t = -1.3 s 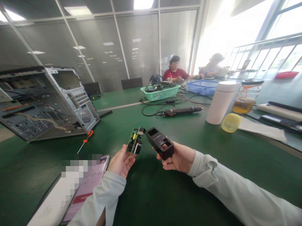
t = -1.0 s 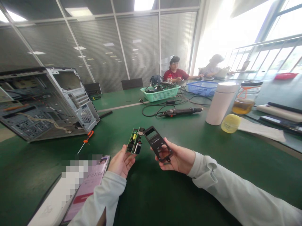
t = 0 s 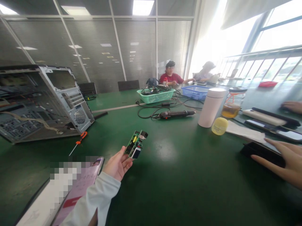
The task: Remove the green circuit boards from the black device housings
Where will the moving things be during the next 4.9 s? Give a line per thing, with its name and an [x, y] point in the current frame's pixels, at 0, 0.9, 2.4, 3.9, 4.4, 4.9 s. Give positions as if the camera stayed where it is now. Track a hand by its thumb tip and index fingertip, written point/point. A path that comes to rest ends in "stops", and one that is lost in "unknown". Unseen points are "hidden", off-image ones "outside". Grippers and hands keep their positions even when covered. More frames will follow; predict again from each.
green circuit board with small display: [136, 144] [152, 175] [147, 163] [145, 157] [197, 140] [266, 150]
black device housing: [235, 149] [252, 153] stops
left hand: [126, 149]/[128, 150] [145, 163]/[144, 159] [140, 161]/[142, 154] [143, 161]/[137, 161] [138, 157]/[140, 155] [138, 157]/[139, 156]

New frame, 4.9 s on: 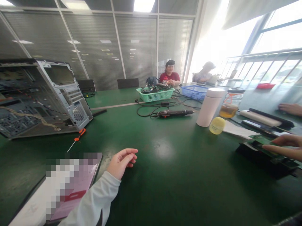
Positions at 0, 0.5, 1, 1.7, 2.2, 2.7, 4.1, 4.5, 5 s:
green circuit board with small display: [260, 149] [259, 147] [260, 150] [206, 142] [141, 148] [144, 149] hidden [145, 151] [149, 152]
black device housing: [265, 161] [265, 161] [266, 160] [208, 145] [143, 149] [145, 152] [144, 155] [146, 154] [150, 154]
left hand: [137, 154]/[137, 153] [137, 155]/[138, 153] [136, 155]/[138, 153] [137, 155]/[138, 154] [126, 142]/[133, 148] [134, 149]/[136, 147] [130, 148]/[135, 145] [138, 154]/[135, 142] [139, 158]/[141, 149]
right hand: [261, 148]/[270, 147] [259, 152]/[264, 149] [262, 156]/[266, 151] [209, 150]/[208, 138] [146, 156]/[143, 141] [146, 154]/[147, 150] [146, 148]/[148, 153] [145, 160]/[146, 146] [151, 161]/[148, 147]

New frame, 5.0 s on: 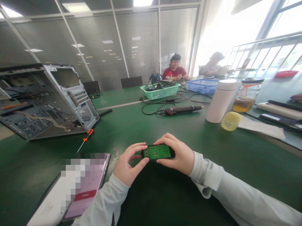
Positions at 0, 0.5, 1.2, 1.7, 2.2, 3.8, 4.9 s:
green circuit board with small display: [157, 152] [155, 153] [152, 159] [135, 146] [138, 143] [142, 148] [181, 159]
black device housing: [158, 153] [158, 160] [159, 173] [163, 152] [164, 142] [271, 157] [271, 157]
left hand: [147, 157]/[148, 148] [145, 153]/[145, 150] [147, 158]/[148, 159] [129, 145]/[138, 150] [134, 146]/[147, 147] [135, 147]/[145, 151] [160, 179]/[153, 149]
right hand: [159, 161]/[155, 146] [155, 162]/[156, 150] [155, 163]/[154, 157] [160, 142]/[160, 145] [167, 140]/[157, 147] [267, 155]/[257, 127] [185, 165]/[181, 152]

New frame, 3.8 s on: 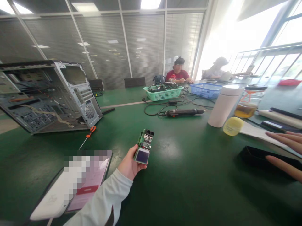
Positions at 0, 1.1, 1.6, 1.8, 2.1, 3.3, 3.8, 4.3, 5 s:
green circuit board with small display: [144, 147] [183, 160] [232, 156] [256, 155] [284, 153] [274, 154] [232, 147] [185, 139] [162, 145]
black device housing: [270, 161] [270, 161] [270, 161] [270, 161] [270, 161] [270, 161] [231, 151] [187, 140] [164, 152]
left hand: [138, 146]/[147, 150] [162, 178]/[155, 149] [154, 166]/[150, 146] [152, 164]/[150, 147] [152, 163]/[152, 150] [150, 162]/[154, 155] [150, 163]/[154, 156] [150, 158]/[154, 151] [155, 157]/[149, 145]
right hand: [268, 160]/[259, 132] [186, 166]/[183, 153] unknown

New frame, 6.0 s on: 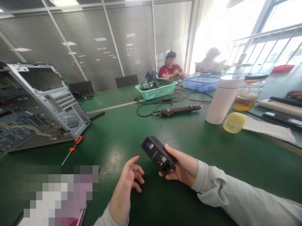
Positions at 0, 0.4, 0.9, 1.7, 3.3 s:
green circuit board with small display: [155, 162] [155, 164] [156, 167] [150, 173] hidden
black device housing: [159, 155] [156, 165] [157, 169] [160, 192] [163, 174]
left hand: [131, 165]/[137, 157] [137, 170]/[136, 157] [144, 176]/[143, 166] [142, 171]/[138, 178] unknown
right hand: [162, 144]/[159, 157] [159, 171]/[153, 159] [158, 176]/[154, 155] [157, 177]/[158, 171] [161, 160]/[153, 188]

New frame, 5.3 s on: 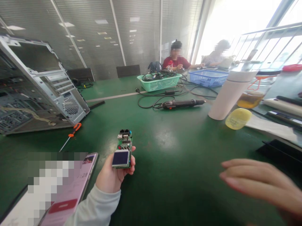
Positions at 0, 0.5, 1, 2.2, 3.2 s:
green circuit board with small display: [123, 149] [123, 150] [129, 154] [152, 163] [154, 169]
left hand: [121, 151]/[134, 149] [120, 151]/[134, 150] [124, 152]/[138, 156] [150, 169]/[146, 157] [151, 171]/[144, 147]

